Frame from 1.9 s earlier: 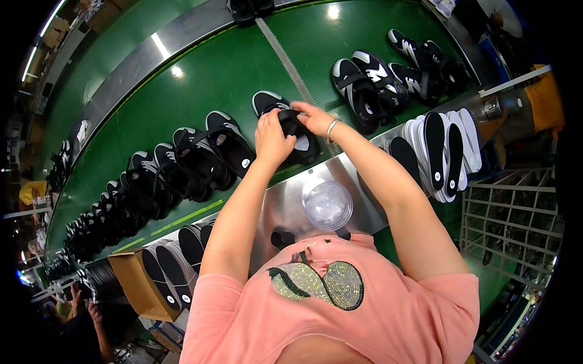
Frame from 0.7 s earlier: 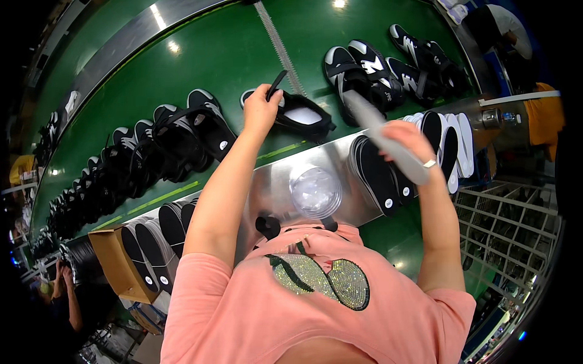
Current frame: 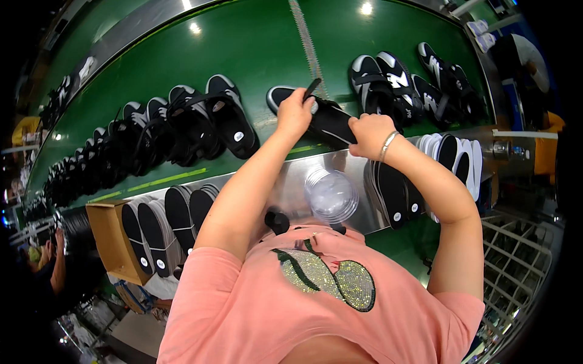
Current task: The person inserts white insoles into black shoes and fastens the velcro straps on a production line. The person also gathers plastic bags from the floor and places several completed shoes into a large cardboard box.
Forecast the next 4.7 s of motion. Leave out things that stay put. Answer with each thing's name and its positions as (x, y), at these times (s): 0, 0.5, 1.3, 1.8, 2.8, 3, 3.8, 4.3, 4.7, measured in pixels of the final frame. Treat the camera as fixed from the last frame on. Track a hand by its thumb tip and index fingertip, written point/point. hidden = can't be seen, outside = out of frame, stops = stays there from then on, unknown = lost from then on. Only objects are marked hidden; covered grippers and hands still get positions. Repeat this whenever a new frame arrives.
black and grey strap sneaker: (314, 116) (309, 114) (318, 116) (313, 112) (271, 102) stops
black and grey strap sneaker: (372, 87) (372, 87) (372, 87) (372, 87) (343, 101) (340, 100) (342, 109) (344, 108) (336, 106)
black and grey strap sneaker: (400, 86) (400, 86) (400, 86) (400, 86) (396, 87) (383, 96) stops
black insole with pale underside: (335, 126) (333, 123) (330, 119) (312, 117) (274, 112) stops
black insole with pale underside: (446, 153) (446, 153) (446, 153) (446, 153) (446, 153) (446, 153) (469, 163) (443, 119) (384, 111)
left hand: (311, 98)/(307, 93) (310, 99)/(307, 97) (315, 98)/(310, 96) (303, 95)/(300, 91) (345, 131)/(337, 119) (337, 111)/(325, 92) (348, 99)/(343, 89) (339, 85)/(338, 87) (339, 88)/(335, 87)
right hand: (356, 145)/(356, 132) (329, 129)/(329, 127) (348, 146)/(345, 140) (322, 109)/(324, 117) (397, 116)/(410, 95) (400, 109)/(399, 102) (448, 162)/(458, 161) (387, 134)/(386, 130) (351, 131)/(352, 121)

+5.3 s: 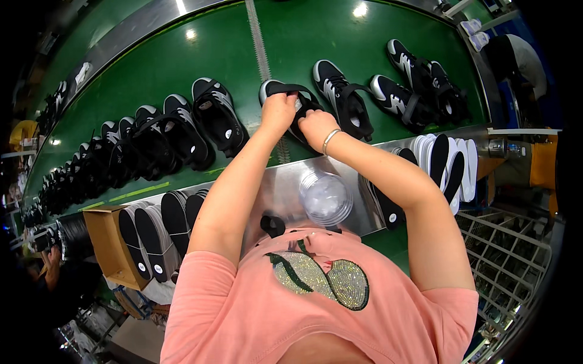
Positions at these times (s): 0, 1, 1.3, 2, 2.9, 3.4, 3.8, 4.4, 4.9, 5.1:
black and grey strap sneaker: (296, 113) (299, 116) (300, 116) (270, 102) (262, 103) stops
black and grey strap sneaker: (343, 99) (343, 99) (343, 99) (343, 99) (338, 107) (325, 109) stops
black insole with pale underside: hidden (309, 123) (259, 112) stops
black insole with pale underside: (455, 175) (455, 175) (455, 175) (455, 175) (477, 163) (352, 137) (356, 123) (345, 121) (339, 120) (336, 120)
left hand: (296, 92)/(293, 95) (290, 93)/(291, 90) (296, 95)/(294, 91) (261, 81)/(257, 65) (336, 102)/(338, 92) (327, 92)/(320, 95) stops
right hand: (310, 130)/(309, 127) (319, 149)/(318, 142) (299, 107)/(299, 114) (363, 182)/(363, 179) (462, 170)/(469, 175) (339, 128)/(340, 125) (366, 142)/(367, 132) (335, 130)/(334, 128) (342, 133)/(340, 130) (354, 147)/(349, 144)

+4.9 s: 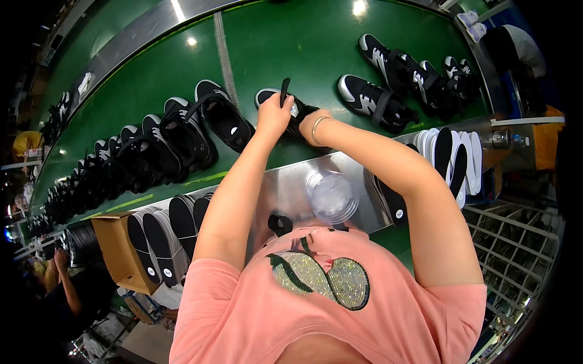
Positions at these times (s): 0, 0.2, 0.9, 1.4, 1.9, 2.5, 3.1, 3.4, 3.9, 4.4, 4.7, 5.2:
black and grey strap sneaker: (296, 119) (299, 118) (296, 123) (256, 114) (240, 112) stops
black and grey strap sneaker: (376, 103) (376, 103) (376, 103) (376, 103) (360, 102) (326, 113) (321, 117) (318, 115) (318, 115) (318, 118) stops
black insole with pale underside: (311, 125) (309, 124) (256, 120) stops
black insole with pale underside: (443, 153) (443, 153) (443, 153) (443, 153) (443, 153) (450, 156) (365, 122) (328, 118) (330, 122) stops
left hand: (292, 96)/(287, 100) (292, 96)/(286, 100) (290, 97)/(291, 104) (294, 104)/(290, 88) (311, 131)/(310, 124) (340, 123)/(331, 98) (318, 96)/(318, 93) stops
right hand: (316, 137)/(316, 134) (328, 151)/(325, 148) (305, 115)/(305, 121) (364, 196)/(367, 195) (384, 126)/(389, 121) (443, 155)/(455, 150) (381, 139)/(382, 138) (338, 129)/(338, 124) (348, 131)/(346, 128) (338, 133)/(334, 129) (336, 130)/(335, 127) (354, 144)/(353, 141)

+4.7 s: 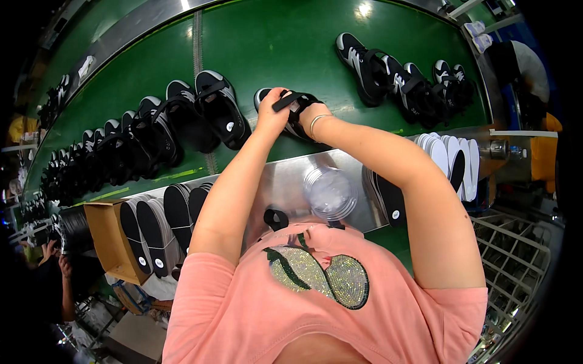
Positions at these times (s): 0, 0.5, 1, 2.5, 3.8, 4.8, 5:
black and grey strap sneaker: (362, 69) (362, 69) (362, 69) (342, 107) (329, 106) (326, 110) (326, 110)
black insole with pale underside: (457, 169) (457, 169) (457, 169) (472, 174) (356, 136) hidden hidden
left hand: (291, 94)/(290, 94) (292, 93)/(291, 94) (288, 95)/(288, 93) (321, 103)/(311, 88) (332, 97)/(329, 91) (322, 94)/(316, 89) (321, 94)/(314, 88)
right hand: (313, 130)/(312, 127) (330, 145)/(330, 141) (306, 108)/(307, 115) (445, 154)/(455, 152) (347, 128)/(346, 123) (342, 127)/(340, 125) (339, 125)/(338, 121)

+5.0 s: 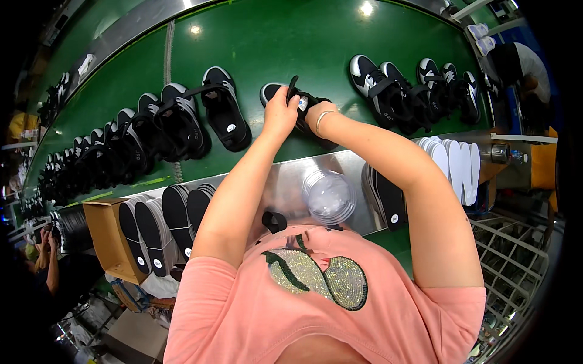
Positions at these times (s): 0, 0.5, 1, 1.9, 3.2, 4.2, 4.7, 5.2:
black and grey strap sneaker: (302, 114) (297, 114) (297, 118) (227, 132) stops
clear plastic jar: (329, 197) (329, 197) (329, 197) (328, 196) (261, 255) (260, 240) (260, 246) (248, 239)
clear plastic bag: hidden hidden hidden hidden (236, 258) (237, 233) (237, 249) (236, 263)
left hand: (297, 97)/(291, 90) (295, 94)/(289, 91) (289, 94)/(288, 92) (323, 212)/(323, 209) (247, 253)/(257, 247) (248, 231)/(253, 230) (266, 259)/(263, 260) (257, 270)/(256, 267)
right hand: (319, 129)/(319, 124) (317, 140)/(318, 132) (298, 102)/(301, 111) (357, 211)/(351, 201) (276, 254)/(272, 255) (272, 239)/(268, 239) (266, 243)/(262, 242) (250, 236)/(246, 235)

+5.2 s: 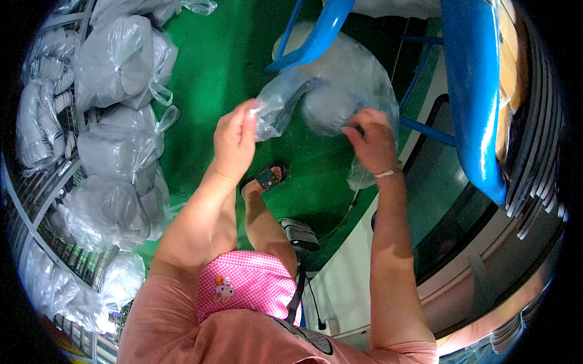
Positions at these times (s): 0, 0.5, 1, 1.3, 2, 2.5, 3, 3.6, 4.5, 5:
clear plastic jar: (332, 109) (332, 80) (344, 70) (347, 68) (309, 296) outside (434, 355) (434, 355) (434, 355) hidden
clear plastic bag: (332, 80) (321, 80) (314, 78) (317, 76) (334, 119) (334, 119) (334, 119) hidden hidden hidden
stack of black insoles: (537, 136) (537, 136) (537, 136) (537, 136) (537, 136) (537, 136) (537, 136) (500, 18) outside outside
stack of black insoles: (551, 129) (551, 129) (551, 129) (551, 129) (551, 129) (551, 129) (551, 129) hidden outside outside
left hand: (253, 112)/(257, 105) (277, 120)/(282, 96) (271, 102)/(278, 83) (274, 100)/(280, 83) (255, 121)/(232, 104) (212, 149)/(207, 142) (457, 10)/outside (490, 30)/(432, 9) unknown
right hand: (349, 129)/(357, 124) (346, 95)/(353, 93) (364, 68)/(362, 77) (359, 76)/(356, 82) (309, 328)/(329, 325) outside outside (526, 126)/(489, 113) outside outside

